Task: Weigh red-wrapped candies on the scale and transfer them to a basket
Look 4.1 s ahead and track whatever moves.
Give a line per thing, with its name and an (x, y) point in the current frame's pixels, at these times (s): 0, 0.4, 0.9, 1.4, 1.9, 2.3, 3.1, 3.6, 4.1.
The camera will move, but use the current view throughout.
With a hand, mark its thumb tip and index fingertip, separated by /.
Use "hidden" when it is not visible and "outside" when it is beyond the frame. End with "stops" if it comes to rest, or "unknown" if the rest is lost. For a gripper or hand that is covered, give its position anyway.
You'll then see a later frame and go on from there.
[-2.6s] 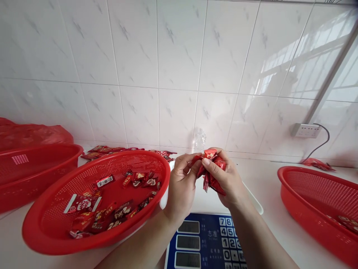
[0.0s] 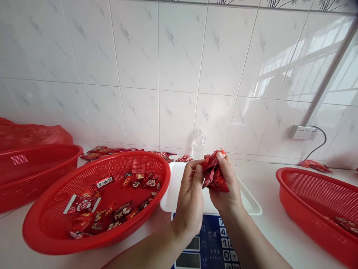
bunch of red-wrapped candies: (215, 171) (216, 168) (220, 166) (231, 164) (226, 168) (217, 172) (224, 169) (228, 169) (229, 170)
left hand: (199, 165)/(207, 161) (203, 168)/(210, 158) (216, 177)/(216, 162) (211, 173)/(215, 157) (188, 159)/(194, 147) (204, 170)/(209, 152) (202, 162)/(209, 153) (210, 167)/(214, 161) (208, 162)/(207, 159)
right hand: (219, 154)/(217, 159) (211, 158)/(213, 152) (215, 159)/(220, 157) (233, 152)/(234, 154) (226, 151)/(223, 153) (215, 155)/(216, 158) (224, 152)/(223, 153) (225, 152)/(227, 151) (224, 154)/(224, 154)

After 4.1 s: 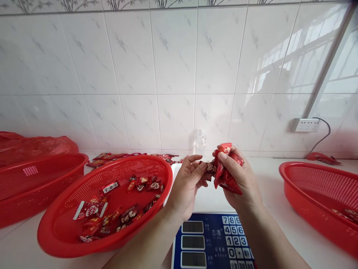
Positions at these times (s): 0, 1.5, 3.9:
bunch of red-wrapped candies: (225, 168) (273, 160) hidden
left hand: (205, 162)/(205, 159) (164, 158)/(165, 145) (123, 229)/(120, 209)
right hand: (220, 153)/(220, 153) (262, 151)/(269, 149) outside

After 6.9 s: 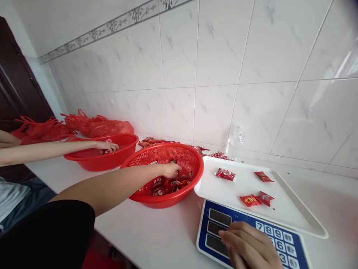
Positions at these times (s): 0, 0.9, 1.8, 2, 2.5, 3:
left hand: (176, 178)/(179, 177) (241, 178)/(232, 167) (260, 184)/(251, 185) (265, 195)/(262, 183) (241, 174)/(237, 171) (256, 195)/(250, 176)

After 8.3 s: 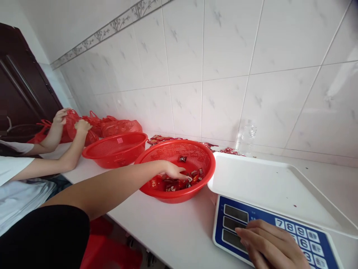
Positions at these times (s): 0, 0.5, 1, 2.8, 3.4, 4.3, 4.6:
left hand: (185, 179)/(182, 172) (189, 189)/(192, 181) (211, 159)/(210, 153) (192, 176)/(188, 172) (230, 158)/(221, 156) (265, 174)/(250, 160) (271, 181)/(257, 161)

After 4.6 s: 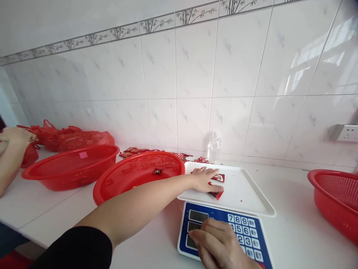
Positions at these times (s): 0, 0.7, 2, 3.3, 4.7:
left hand: (225, 186)/(219, 170) (217, 175)/(211, 169) (144, 199)/(141, 190) (170, 181)/(171, 173) (204, 207)/(210, 212)

